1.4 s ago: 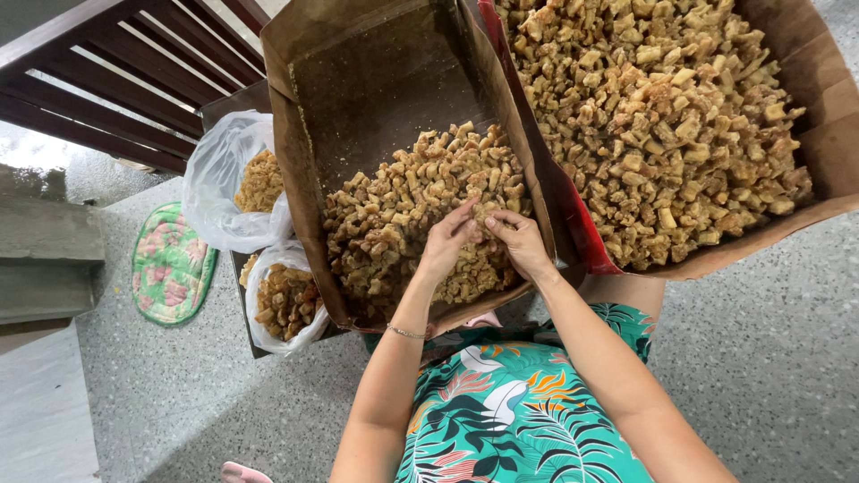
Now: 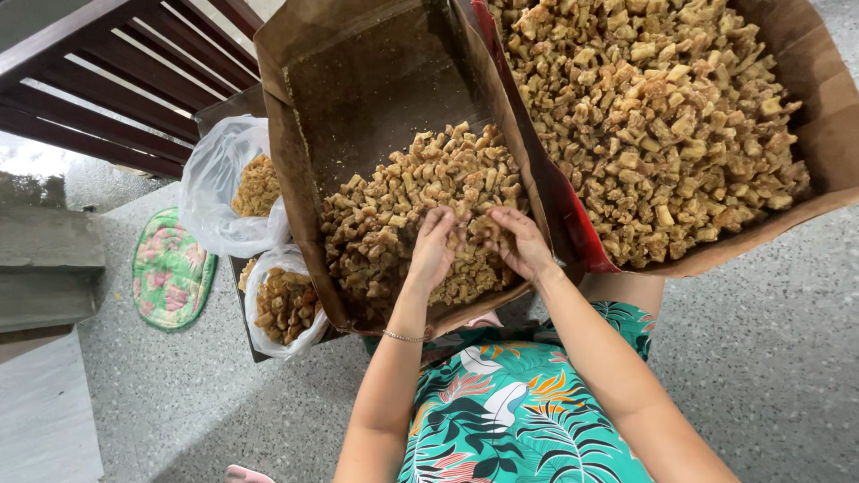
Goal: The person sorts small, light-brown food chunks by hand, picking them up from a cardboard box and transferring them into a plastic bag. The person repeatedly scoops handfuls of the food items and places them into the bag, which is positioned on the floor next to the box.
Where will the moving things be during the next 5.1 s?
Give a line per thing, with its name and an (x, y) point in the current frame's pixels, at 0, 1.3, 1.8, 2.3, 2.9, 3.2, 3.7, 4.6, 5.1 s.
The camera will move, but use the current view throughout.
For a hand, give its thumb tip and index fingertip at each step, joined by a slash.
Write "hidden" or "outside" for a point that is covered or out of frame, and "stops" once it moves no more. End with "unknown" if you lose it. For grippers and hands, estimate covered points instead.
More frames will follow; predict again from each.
handful of light-brown food chunks: (489, 231) (481, 237) (483, 233) (497, 231) (624, 161) hidden hidden hidden hidden
left hand: (448, 215)/(451, 213) (462, 219)/(478, 231) (451, 211)/(463, 204) (487, 217)/(491, 198) (473, 249)/(472, 216) (478, 250)/(479, 219) (449, 218)/(458, 198) (441, 207)/(446, 195) (459, 210)/(465, 204)
right hand: (497, 214)/(491, 211) (489, 221)/(482, 228) (498, 216)/(483, 201) (527, 194)/(482, 203) (646, 134)/(633, 132) (624, 130)/(643, 107) (500, 196)/(477, 196) (484, 214)/(469, 205) (493, 206)/(476, 207)

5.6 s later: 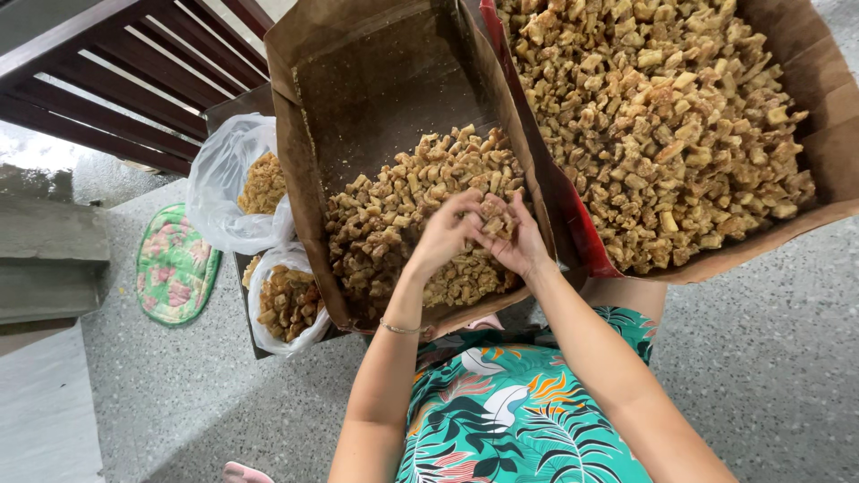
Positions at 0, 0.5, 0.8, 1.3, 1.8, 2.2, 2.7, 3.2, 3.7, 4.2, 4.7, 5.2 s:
handful of light-brown food chunks: (495, 223) (502, 213) (524, 199) (516, 208) (483, 221) (483, 218) (490, 224) (494, 236) (503, 231) (498, 234) (478, 242) (456, 248)
left hand: (471, 220)/(474, 192) (458, 196)/(462, 177) (499, 260)/(499, 233) (485, 239)/(480, 221) (458, 201)/(459, 194) (462, 207)/(464, 203) (479, 219)/(475, 200) (492, 198)/(497, 186) (444, 187)/(446, 173) (466, 206)/(459, 188) (421, 213)/(421, 216) (419, 239)/(420, 216)
right hand: (521, 192)/(486, 197) (536, 187)/(493, 186) (549, 181)/(529, 175) (543, 184)/(523, 185) (497, 206)/(477, 200) (500, 202)/(481, 207) (500, 199)/(476, 204) (517, 192)/(477, 203) (524, 194)/(496, 202) (505, 210)/(497, 210) (481, 217)/(466, 220) (450, 229)/(437, 236)

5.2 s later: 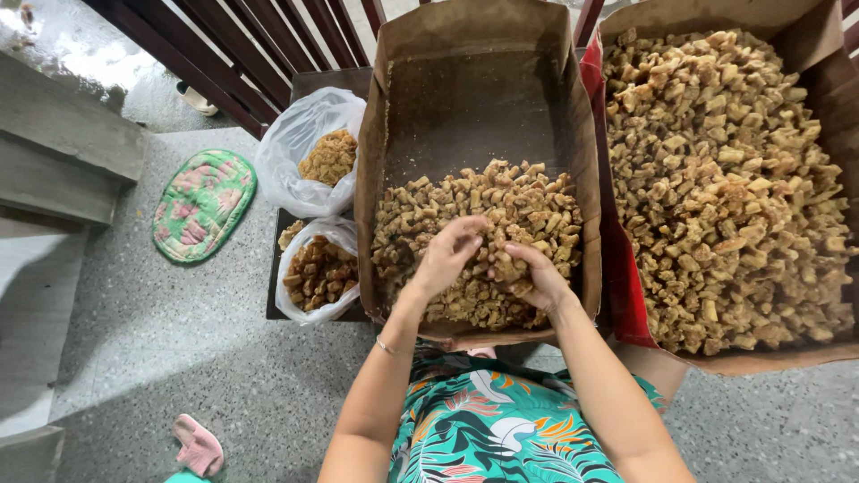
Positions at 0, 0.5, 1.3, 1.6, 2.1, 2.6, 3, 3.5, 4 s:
handful of light-brown food chunks: (509, 266) (509, 274) (511, 265) (513, 266) (518, 266) (533, 279) (543, 281) (541, 270) (550, 267)
left hand: (482, 245)/(488, 225) (488, 242)/(485, 238) (470, 229)/(476, 225) (469, 233)/(482, 228) (472, 224)/(484, 222) (527, 245)/(527, 238) (533, 245)/(539, 246) (523, 238)/(532, 236) (494, 233)/(480, 200)
right hand: (509, 246)/(493, 249) (501, 248)/(490, 251) (539, 240)/(511, 237) (528, 242)/(512, 243) (535, 242)/(516, 239) (540, 250)/(529, 244) (549, 256)/(536, 249) (560, 252)/(537, 248) (565, 248)/(550, 239)

